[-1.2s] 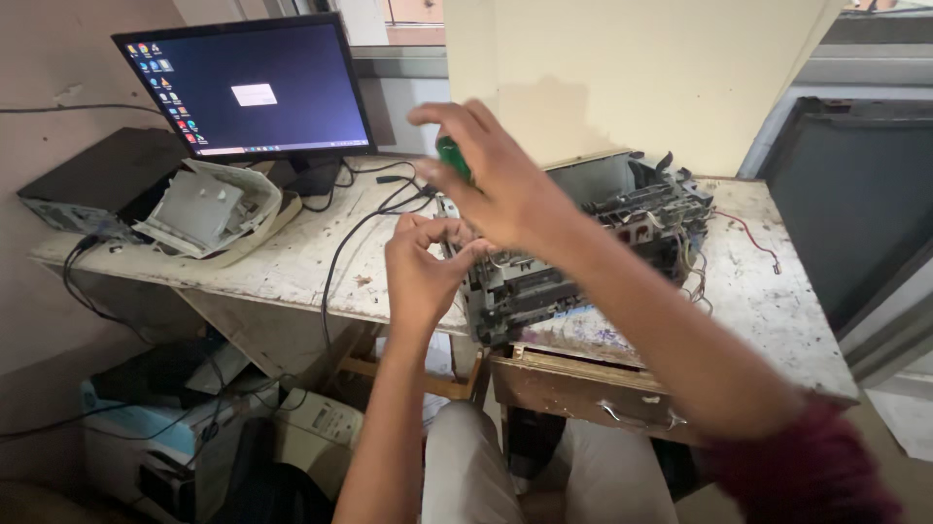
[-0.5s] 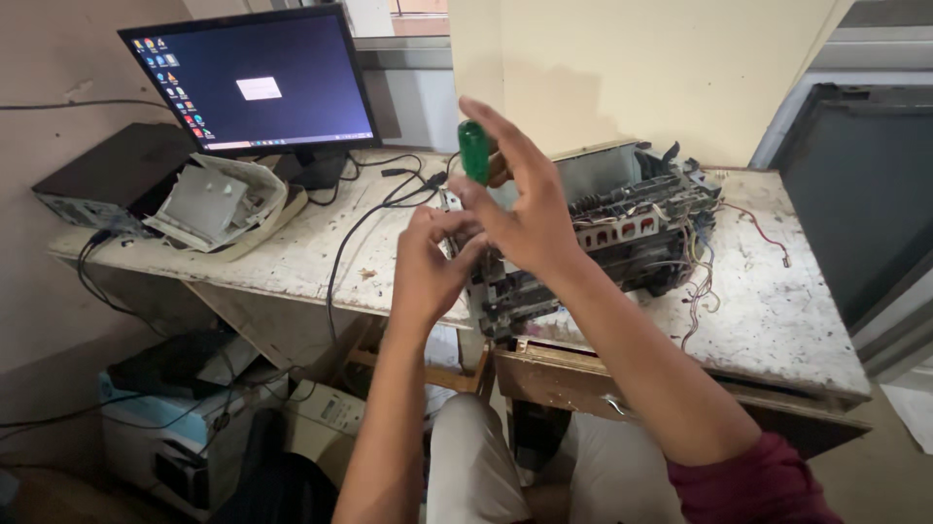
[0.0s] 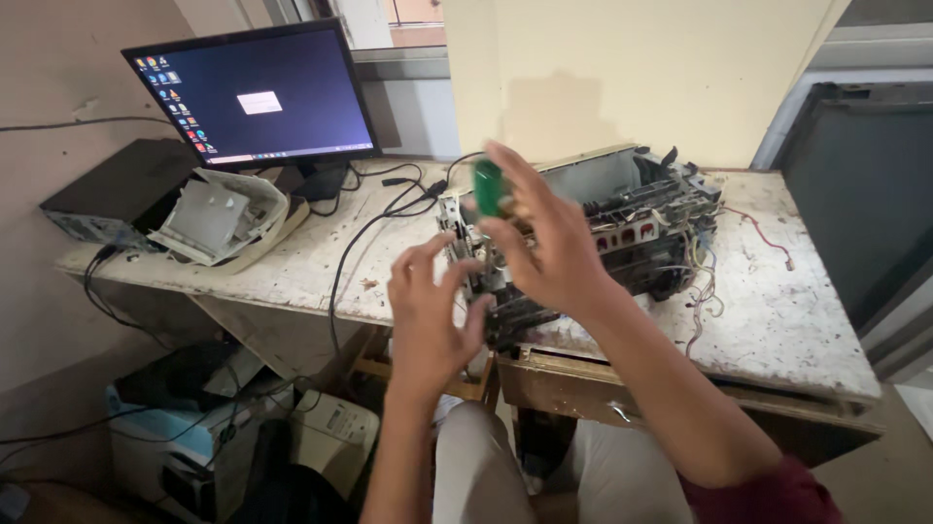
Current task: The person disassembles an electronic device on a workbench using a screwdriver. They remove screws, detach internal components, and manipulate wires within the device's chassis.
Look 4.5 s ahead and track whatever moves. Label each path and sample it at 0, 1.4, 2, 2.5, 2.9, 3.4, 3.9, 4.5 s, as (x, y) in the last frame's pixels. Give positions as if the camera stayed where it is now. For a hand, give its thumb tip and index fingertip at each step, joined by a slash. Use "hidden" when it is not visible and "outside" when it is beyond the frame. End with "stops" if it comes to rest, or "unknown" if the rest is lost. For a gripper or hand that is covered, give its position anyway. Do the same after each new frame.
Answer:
green-handled screwdriver: (490, 198) (802, 218) (761, 225) (768, 229) (759, 228) (753, 226) stops
left hand: (486, 301)/(475, 269) (475, 293)/(482, 283) (373, 286)/(368, 290) (411, 263)/(406, 250) (630, 272)/(584, 188) (622, 256)/(575, 205) (624, 253)/(580, 196) (622, 260)/(591, 196)
right hand: (484, 217)/(494, 146) (818, 212)/(828, 200) (758, 229)/(804, 196) (800, 207)/(802, 204) (767, 220)/(800, 195) (765, 217)/(795, 194) stops

